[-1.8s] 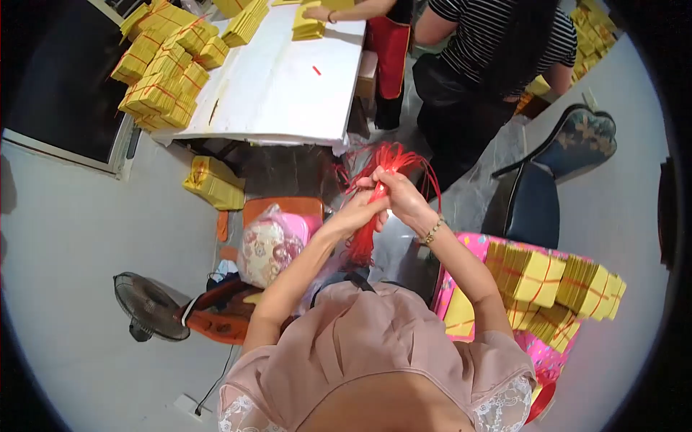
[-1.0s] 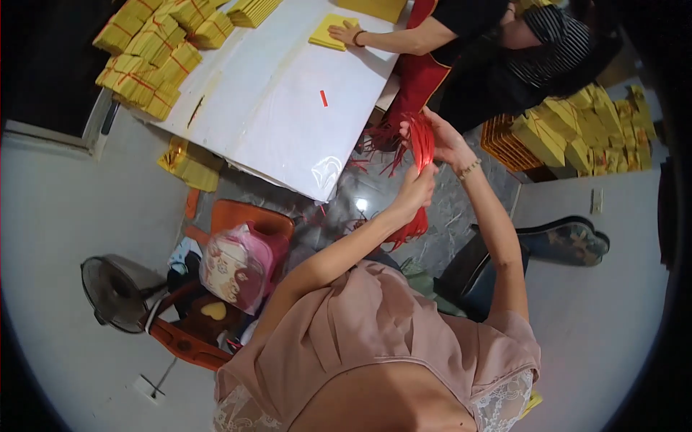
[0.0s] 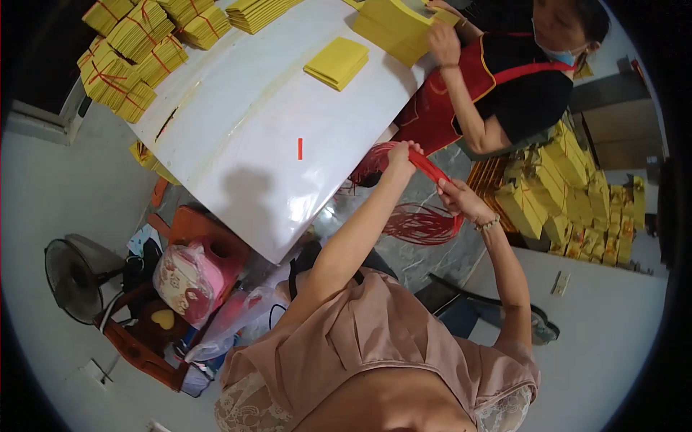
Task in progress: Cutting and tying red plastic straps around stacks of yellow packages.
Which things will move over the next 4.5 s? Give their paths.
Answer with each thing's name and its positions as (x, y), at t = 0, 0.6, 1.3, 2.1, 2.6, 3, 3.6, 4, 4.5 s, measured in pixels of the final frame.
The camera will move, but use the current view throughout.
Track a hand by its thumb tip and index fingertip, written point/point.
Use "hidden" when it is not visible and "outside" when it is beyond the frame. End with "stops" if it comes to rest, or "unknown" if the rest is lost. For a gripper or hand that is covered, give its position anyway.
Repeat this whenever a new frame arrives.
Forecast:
bundle of cut red plastic straps: (428, 170) (433, 169) (357, 263) (281, 225) (285, 221) (270, 206) (276, 239) (287, 231) (297, 193)
left hand: (406, 141)/(406, 141) (389, 127)/(410, 129) (305, 258)/(313, 255) (240, 242)/(241, 236) (277, 200)/(277, 196) (260, 198)/(257, 191) (255, 262)/(250, 258) (280, 260)/(261, 258) (322, 295)/(316, 294)
right hand: (441, 180)/(443, 193) (447, 173)/(448, 185) (391, 253)/(400, 255) (323, 177)/(321, 182) (357, 187)/(357, 192) (364, 186)/(364, 191) (408, 188)/(409, 194) (383, 186)/(385, 192) (385, 180)/(389, 185)

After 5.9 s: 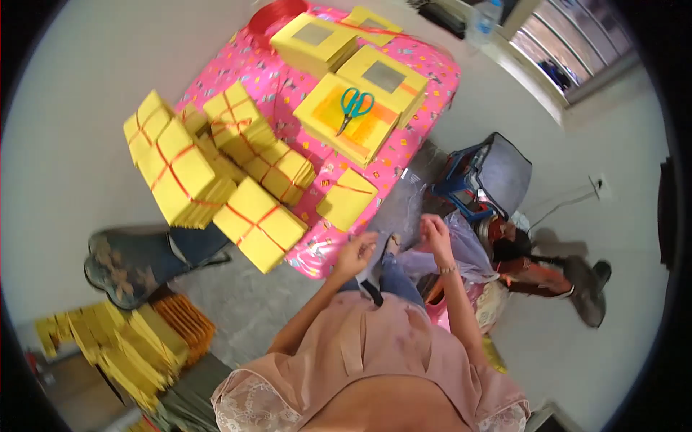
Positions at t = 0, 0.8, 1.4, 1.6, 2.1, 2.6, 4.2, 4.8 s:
long red plastic strap: (278, 99) (278, 99) (278, 99) (274, 98) outside (370, 158) (403, 175) (409, 179)
left hand: (374, 247)/(374, 235) (348, 200)/(346, 196) (358, 196)/(350, 197) (366, 194)/(357, 194) (317, 98)/(280, 99) (290, 103)/(309, 82) (307, 295)/(311, 289) (319, 292)/(321, 286)
right hand: (427, 220)/(422, 220) (361, 102)/(358, 101) (268, 78)/(275, 85) (256, 69)/(253, 74) (243, 27)/(236, 46) (418, 113)/(422, 138) (458, 84)/(456, 88) (467, 66)/(473, 69)

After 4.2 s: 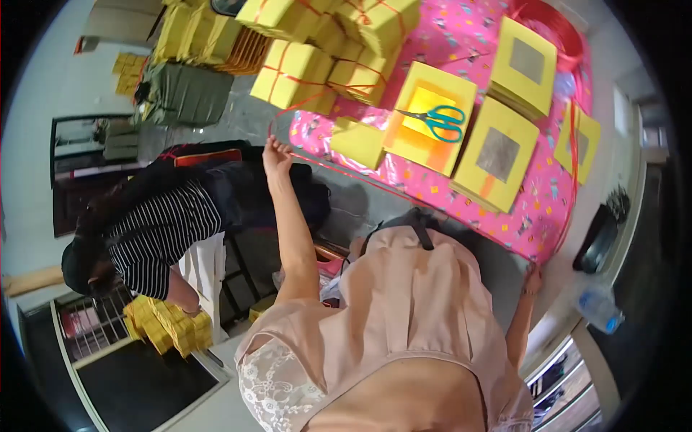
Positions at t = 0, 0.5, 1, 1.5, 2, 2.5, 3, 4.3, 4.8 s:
long red plastic strap: (400, 195) (408, 207) (421, 210) (295, 166) (268, 149) (283, 143) (325, 179) (348, 168) (278, 101)
left hand: (266, 138)/(271, 139) (291, 148)/(296, 148) (285, 142)/(286, 143) (274, 147)/(276, 141) (253, 175)/(264, 169) (248, 181)/(254, 178) (281, 158)/(285, 155) (341, 168)/(346, 170) (268, 109)/(272, 107)
right hand: (536, 261)/(532, 259) (556, 273)/(553, 280) (539, 262)/(535, 268) (521, 226)/(524, 224) (325, 128)/(312, 108) (337, 114)/(341, 109) (366, 208)/(361, 202) (346, 164)/(347, 160) (282, 117)/(268, 107)

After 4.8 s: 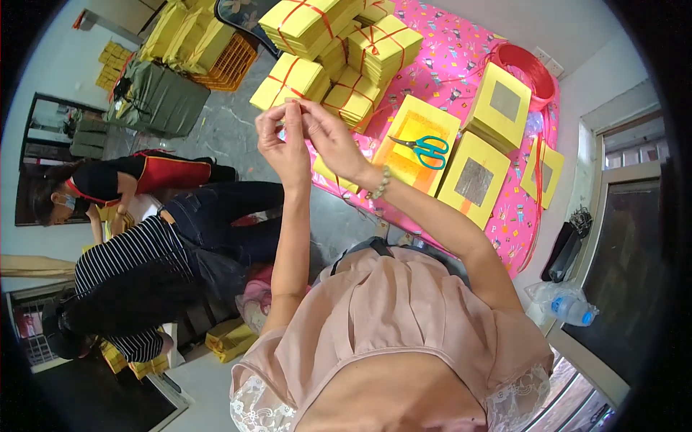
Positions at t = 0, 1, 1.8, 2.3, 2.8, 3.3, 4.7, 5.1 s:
long red plastic strap: (296, 105) (244, 124) (311, 197) (336, 188) (346, 153) (343, 144) (377, 108) (329, 112)
left hand: (291, 109)/(294, 108) (64, 332)/(88, 327) (291, 215)/(300, 223) (287, 233)/(277, 217) (303, 179)/(305, 176) (269, 196)/(270, 198) (380, 120)/(384, 113) (323, 104)/(342, 101)
right hand: (304, 119)/(290, 107) (368, 55)/(371, 67) (340, 185)/(351, 183) (383, 159)/(395, 159) (389, 137)/(399, 145) (422, 111)/(428, 122) (383, 79)/(358, 88) (365, 113)/(338, 101)

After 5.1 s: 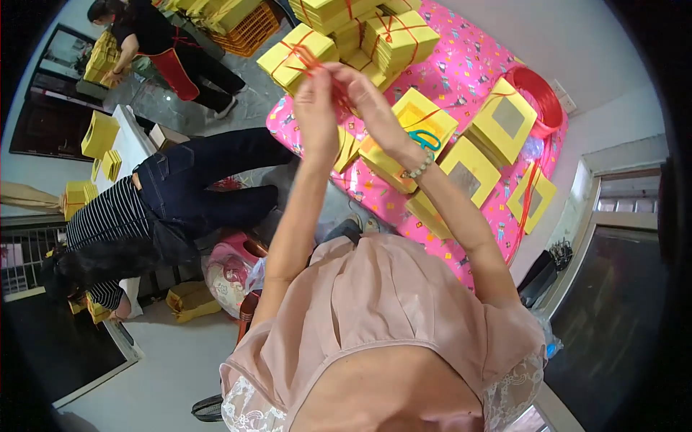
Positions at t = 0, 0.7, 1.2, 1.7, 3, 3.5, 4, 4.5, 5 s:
long red plastic strap: (324, 78) (294, 190) (332, 192) (287, 206) (368, 149) (391, 115) (403, 71) (432, 62) (453, 52)
left hand: (320, 70)/(340, 71) (243, 194)/(234, 183) (358, 150)/(352, 170) (325, 149)/(324, 163) (343, 171)/(344, 172) (404, 116)/(406, 124) (408, 88)/(416, 94) (437, 75)/(440, 68) (439, 9)/(449, 21)
right hand: (358, 83)/(336, 70) (322, 166)/(336, 169) (282, 261)/(287, 251) (313, 158)/(317, 121) (396, 131)/(404, 131) (400, 105)/(404, 109) (429, 60)/(428, 65) (443, 60)/(441, 61) (448, 74)/(472, 47)

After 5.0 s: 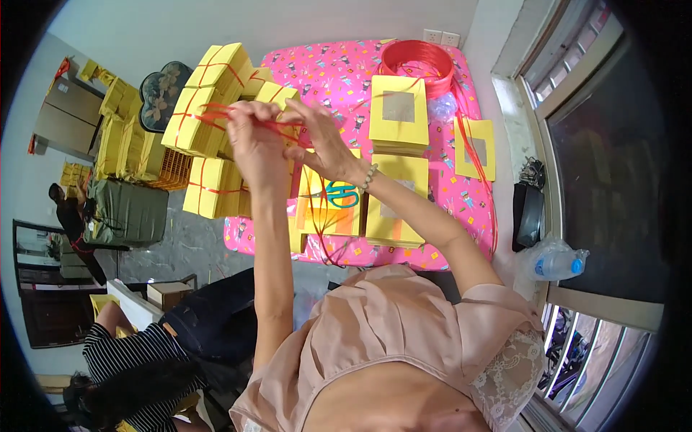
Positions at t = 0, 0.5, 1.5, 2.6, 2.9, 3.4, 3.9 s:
long red plastic strap: (276, 127) (254, 243) (286, 258) (303, 222) (311, 217) (310, 194) (301, 161)
left hand: (237, 109)/(251, 110) (148, 306)/(160, 316) (266, 313)/(274, 320) (297, 238)/(304, 238) (297, 250)/(295, 243) (312, 206)/(319, 207) (309, 180)/(313, 168)
right hand: (288, 146)/(292, 103) (320, 195)/(336, 200) (308, 203)/(330, 199) (315, 207)/(330, 205) (325, 189)/(339, 186) (312, 176)/(324, 172) (300, 154)/(298, 159)

